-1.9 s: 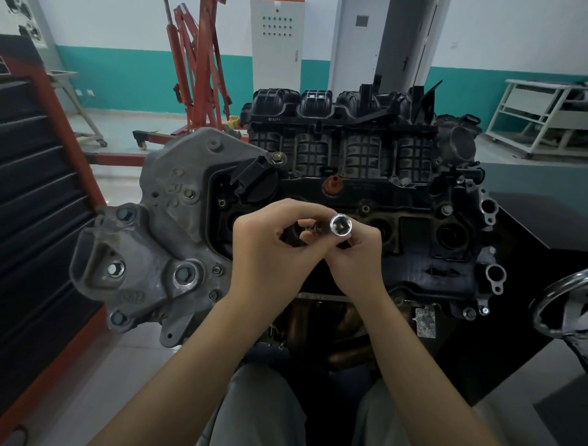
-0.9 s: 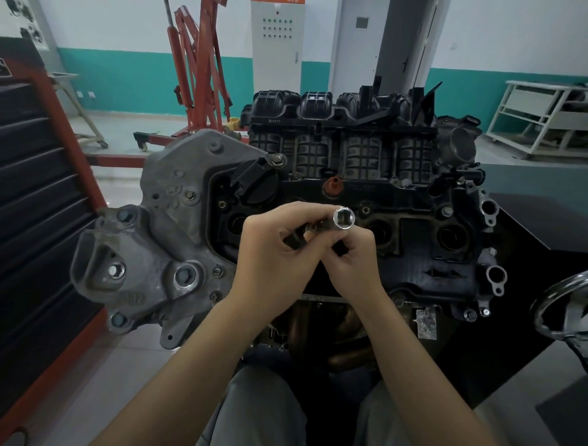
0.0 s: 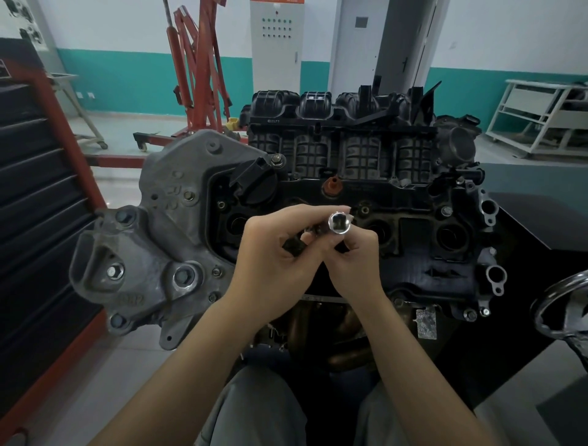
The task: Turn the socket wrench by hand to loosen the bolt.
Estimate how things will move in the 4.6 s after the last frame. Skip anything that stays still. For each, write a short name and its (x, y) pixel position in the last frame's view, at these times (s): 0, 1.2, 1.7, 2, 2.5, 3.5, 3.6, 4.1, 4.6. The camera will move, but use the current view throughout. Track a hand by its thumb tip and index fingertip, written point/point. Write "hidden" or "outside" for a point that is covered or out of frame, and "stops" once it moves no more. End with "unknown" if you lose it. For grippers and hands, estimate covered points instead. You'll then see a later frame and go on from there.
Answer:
chrome socket wrench extension: (336, 223) (331, 227) (338, 235) (331, 227) (332, 231) (338, 236) (342, 237) (332, 233) (327, 230)
left hand: (337, 230)/(345, 206) (334, 233)/(344, 208) (338, 241)/(350, 214) (334, 233)/(340, 210) (334, 237)/(345, 213) (340, 243)/(349, 217) (339, 241)/(342, 222) (333, 234)/(337, 213) (334, 234)/(340, 209)

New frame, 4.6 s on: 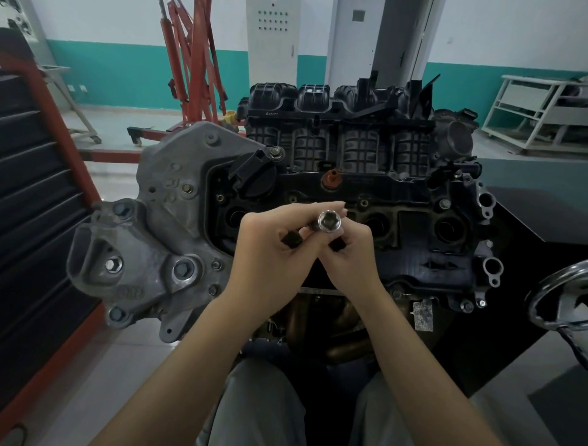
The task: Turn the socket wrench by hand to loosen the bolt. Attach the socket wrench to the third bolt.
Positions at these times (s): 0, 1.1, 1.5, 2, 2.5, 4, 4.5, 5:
chrome socket wrench extension: (327, 222) (338, 219) (342, 218) (326, 218) (318, 219) (329, 204) (344, 194) hidden
left hand: (334, 226)/(340, 201) (339, 231)/(341, 205) (337, 230)/(344, 204) (338, 224)/(334, 206) (333, 222)/(334, 198) (323, 216)/(327, 198) (350, 208)/(357, 189) unknown
right hand: (305, 227)/(301, 218) (301, 228)/(301, 215) (303, 225)/(301, 215) (301, 226)/(299, 216) (301, 224)/(300, 222) (305, 222)/(303, 213) (346, 227)/(336, 195) unknown

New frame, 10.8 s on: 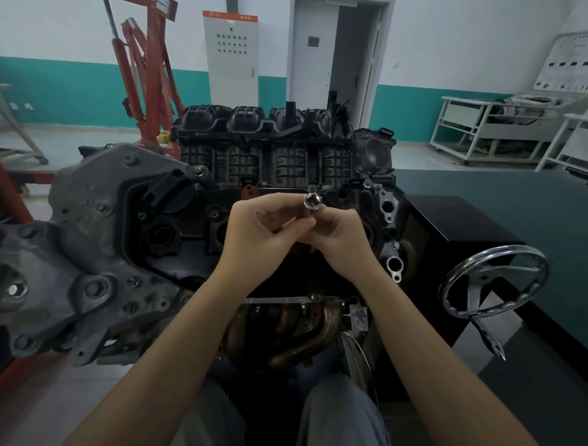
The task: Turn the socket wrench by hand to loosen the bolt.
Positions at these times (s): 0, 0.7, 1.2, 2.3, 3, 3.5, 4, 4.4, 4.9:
chrome socket wrench extension: (311, 204) (312, 203) (314, 204) (314, 207) (312, 208) (312, 208) (320, 215) stops
left hand: (310, 223)/(318, 198) (311, 221)/(319, 196) (315, 223)/(319, 191) (316, 219)/(322, 196) (316, 222)/(317, 198) (316, 222)/(319, 200) (320, 228)/(323, 200) stops

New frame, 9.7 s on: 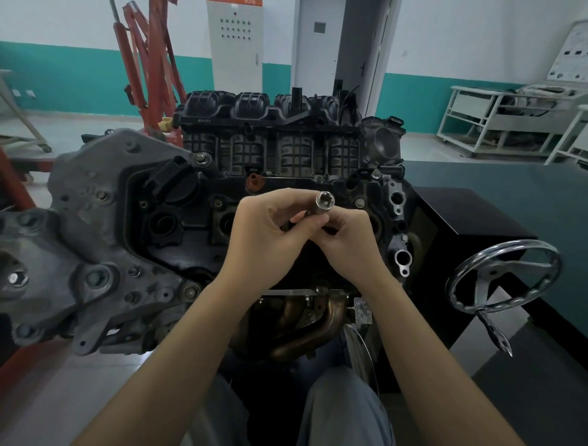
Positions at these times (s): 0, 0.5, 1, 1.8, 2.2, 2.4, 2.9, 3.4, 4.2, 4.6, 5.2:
left hand: (322, 219)/(330, 193) (332, 222)/(334, 197) (329, 217)/(327, 198) (328, 224)/(330, 198) (331, 227)/(330, 203) (321, 216)/(326, 187) (321, 221)/(328, 191) (333, 227)/(334, 201) (330, 226)/(331, 199) (326, 223)/(331, 194) (328, 213)/(330, 193)

